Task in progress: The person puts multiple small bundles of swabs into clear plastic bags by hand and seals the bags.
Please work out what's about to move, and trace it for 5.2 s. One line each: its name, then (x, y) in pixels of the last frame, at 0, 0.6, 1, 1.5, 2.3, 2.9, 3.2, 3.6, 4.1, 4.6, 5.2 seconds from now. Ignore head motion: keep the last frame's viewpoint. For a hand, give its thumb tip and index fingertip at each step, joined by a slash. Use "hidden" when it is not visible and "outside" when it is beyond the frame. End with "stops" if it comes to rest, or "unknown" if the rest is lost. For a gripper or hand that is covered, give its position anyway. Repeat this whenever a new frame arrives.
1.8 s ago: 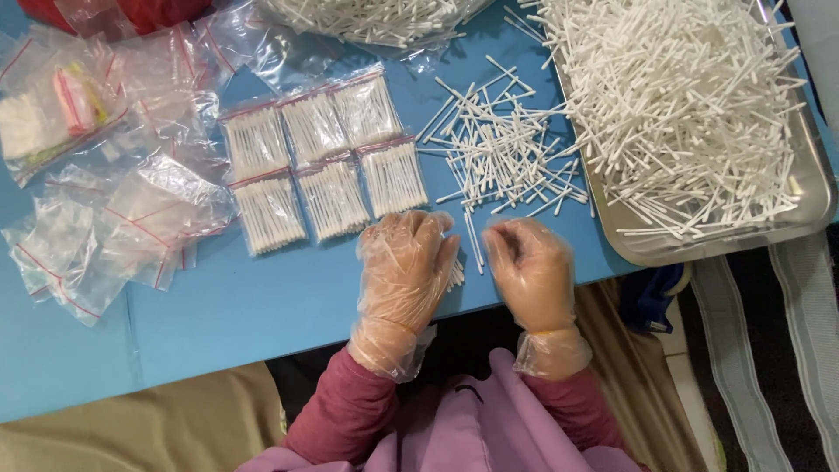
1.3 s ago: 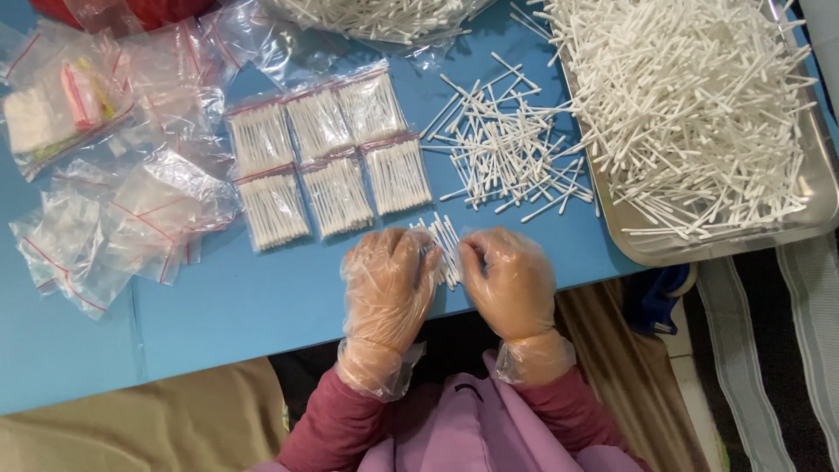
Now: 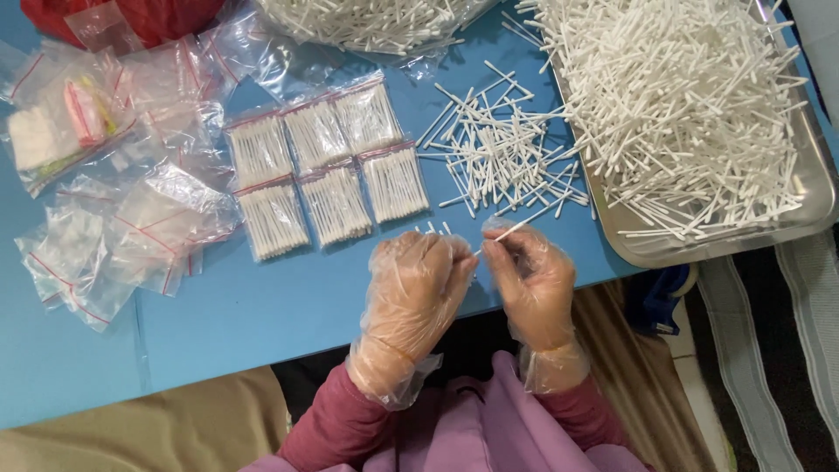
white cotton swab: hidden hidden hidden hidden (471, 214) (480, 216) (483, 217) (522, 246) hidden hidden hidden
left hand: (474, 261)/(462, 266) (433, 238)/(423, 246) (488, 203)/(476, 186) (492, 211)/(482, 195) (440, 219)/(432, 207) (464, 223)/(463, 212) (460, 225)/(463, 217) (503, 239)/(495, 247) (409, 263)/(399, 255) (474, 241)/(467, 221) (483, 236)/(487, 194)
right hand: (487, 238)/(485, 234) (457, 241)/(460, 242) (499, 198)/(498, 186) (539, 215)/(536, 212) (468, 258)/(464, 257) (505, 229)/(506, 228) (506, 228)/(506, 230) (511, 239)/(509, 235) (465, 250)/(469, 234) (499, 212)/(510, 204) (490, 196)/(496, 199)

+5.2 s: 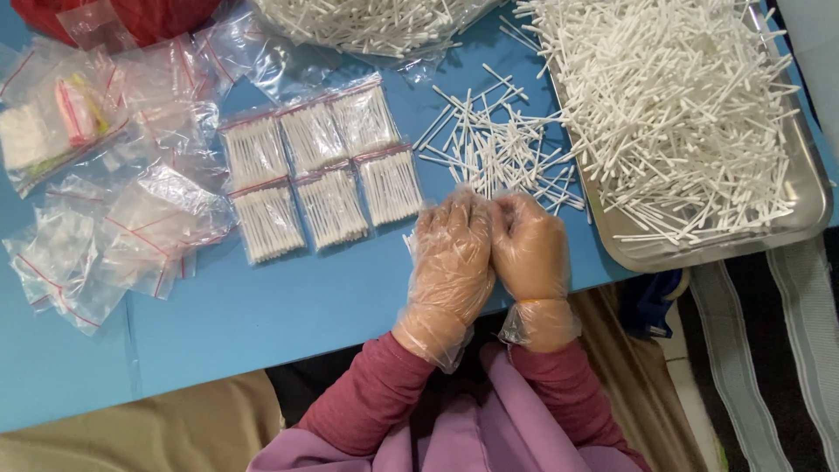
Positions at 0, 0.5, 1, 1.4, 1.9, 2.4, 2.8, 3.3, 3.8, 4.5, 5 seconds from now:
clear zip bag with red seal: hidden hidden hidden hidden hidden hidden hidden hidden hidden (164, 249) (213, 291)
white cotton swab: hidden hidden (496, 234) (456, 260) hidden hidden hidden hidden hidden hidden hidden
left hand: (480, 243)/(483, 202) (478, 243)/(485, 206) (478, 242)/(459, 209) (434, 254)/(419, 230) (430, 250)/(417, 233) (410, 261)/(402, 249) (405, 261)/(396, 252) (269, 279)/(262, 269) (160, 299)/(144, 277) (149, 281)/(144, 264) (238, 309)/(164, 286)
right hand: (487, 203)/(493, 206) (493, 206)/(495, 208) (521, 248)/(515, 258) (471, 285)/(473, 291) (451, 208)/(453, 208) (464, 209)/(473, 215) (473, 266)/(483, 276) (338, 288)/(341, 278) (214, 310)/(190, 274) (206, 289)/(200, 247) (236, 309)/(222, 293)

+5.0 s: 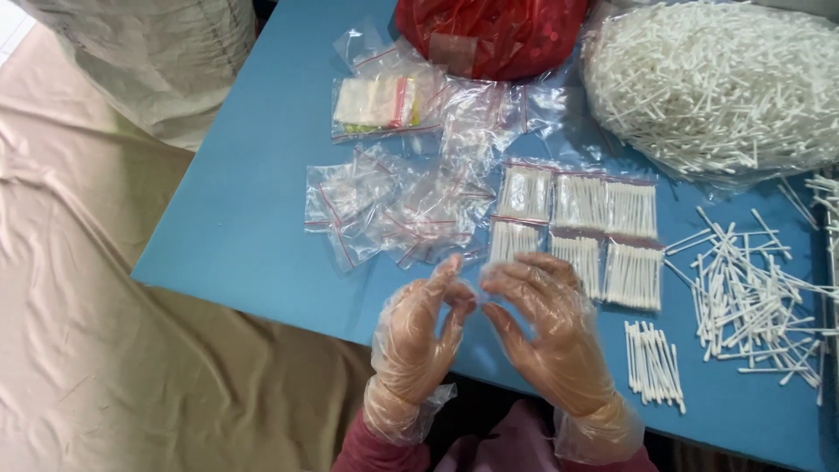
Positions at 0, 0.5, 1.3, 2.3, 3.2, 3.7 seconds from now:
clear zip bag with red seal: (472, 278) (648, 371) (659, 372) (632, 353) (623, 366) (633, 375)
left hand: (464, 299)/(454, 258) (636, 356)/(627, 357) (653, 370)/(647, 356) (652, 384)/(657, 381) (652, 424)/(639, 326) (654, 386)/(647, 366)
right hand: (483, 302)/(484, 284) (677, 371)/(683, 360) (659, 382)/(686, 382) (622, 409)/(637, 371) (601, 392)/(613, 395) (626, 378)/(625, 385)

